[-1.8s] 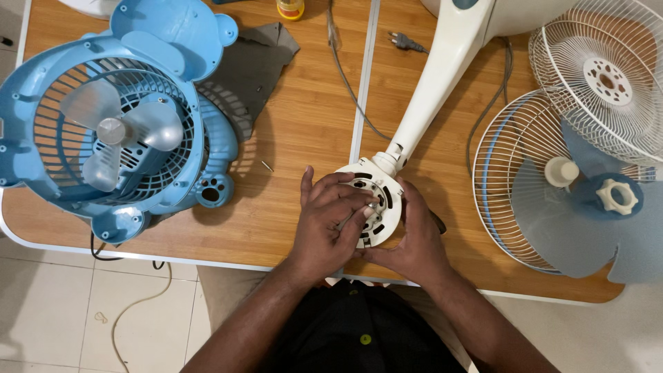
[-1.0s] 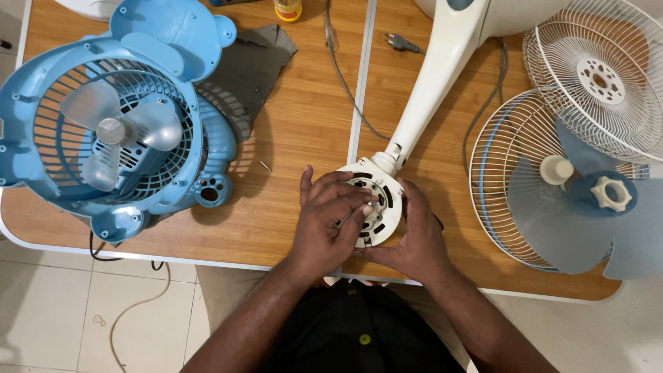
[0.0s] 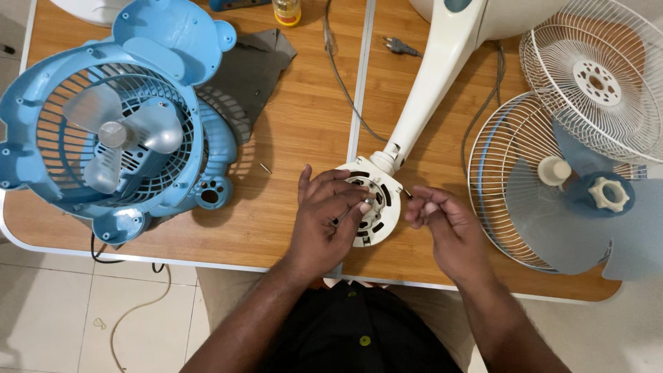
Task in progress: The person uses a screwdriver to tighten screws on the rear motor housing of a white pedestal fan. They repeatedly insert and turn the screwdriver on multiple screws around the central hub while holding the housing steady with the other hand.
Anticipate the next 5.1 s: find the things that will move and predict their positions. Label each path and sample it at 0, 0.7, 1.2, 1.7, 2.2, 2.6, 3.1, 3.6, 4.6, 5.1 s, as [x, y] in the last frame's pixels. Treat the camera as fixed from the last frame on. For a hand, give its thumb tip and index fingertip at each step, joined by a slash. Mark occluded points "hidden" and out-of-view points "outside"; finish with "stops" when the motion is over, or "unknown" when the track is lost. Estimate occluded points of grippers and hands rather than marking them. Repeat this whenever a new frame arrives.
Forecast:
small metal screw: [424, 212] [418, 208] [431, 213] [413, 204] [409, 206] [410, 205] [407, 205] [409, 202] [380, 218] [379, 216]
right hand: [428, 209]/[416, 195] [426, 205]/[422, 193] [437, 193]/[433, 187] [416, 207]/[417, 198] [414, 210]/[416, 201] [413, 211]/[411, 198] [412, 214]/[410, 197] [415, 210]/[413, 197] [387, 223]/[382, 214] [387, 222]/[382, 213]

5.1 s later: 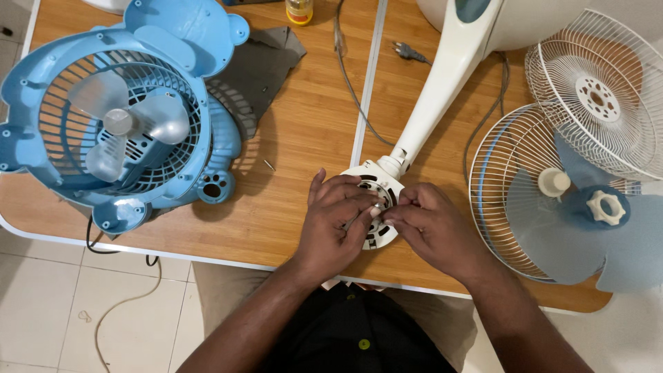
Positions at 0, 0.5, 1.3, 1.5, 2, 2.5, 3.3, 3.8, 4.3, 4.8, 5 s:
orange and black screwdriver: hidden hidden hidden [422, 223] [443, 228] [416, 267] [390, 277] [408, 282] [414, 266] [398, 272] [396, 272]
right hand: [390, 227]/[386, 218] [392, 230]/[384, 224] [399, 239]/[389, 224] [423, 212]/[424, 202] [444, 225]/[447, 205] [441, 250]/[428, 226] [425, 256]/[404, 232] [407, 245]/[415, 206] [404, 227]/[433, 208] [426, 237]/[407, 222] [412, 239]/[413, 213]

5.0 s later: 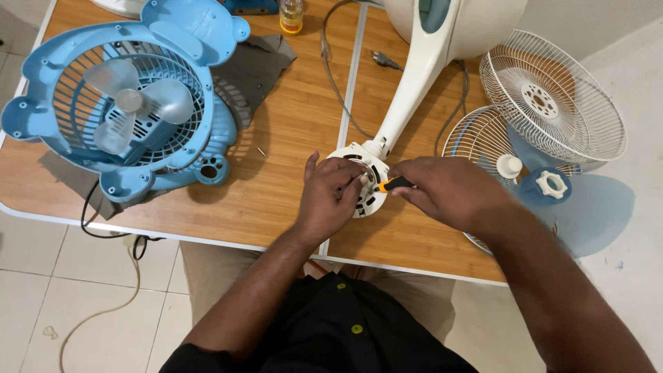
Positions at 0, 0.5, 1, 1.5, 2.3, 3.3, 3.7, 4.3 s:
right hand: [398, 195]/[397, 177] [386, 188]/[397, 167] [393, 188]/[404, 174] [403, 194]/[402, 169] [392, 192]/[404, 173] [388, 191]/[388, 165] [394, 188]/[399, 167] [390, 190]/[399, 169]

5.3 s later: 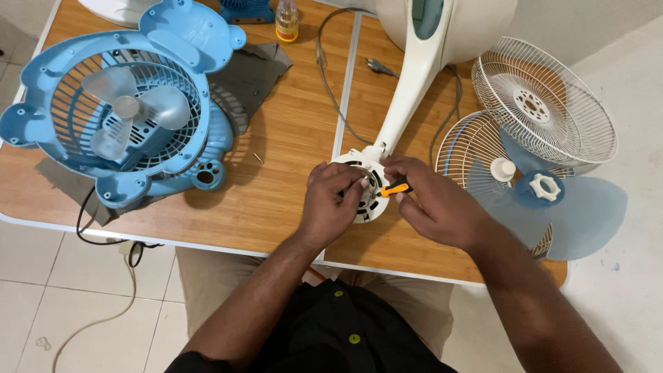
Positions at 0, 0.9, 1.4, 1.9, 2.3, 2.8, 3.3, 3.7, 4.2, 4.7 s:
left hand: [362, 183]/[365, 181] [363, 185]/[367, 182] [363, 186]/[367, 181] [362, 185]/[366, 184] [367, 189]/[369, 182] [370, 194]/[373, 183] stops
right hand: [397, 197]/[388, 161] [398, 198]/[395, 175] [395, 200]/[407, 182] [401, 201]/[428, 202] [404, 214]/[405, 193] [414, 212]/[403, 201] [404, 208]/[412, 193] [410, 209]/[405, 201] [411, 208]/[409, 194] [414, 208]/[406, 198]

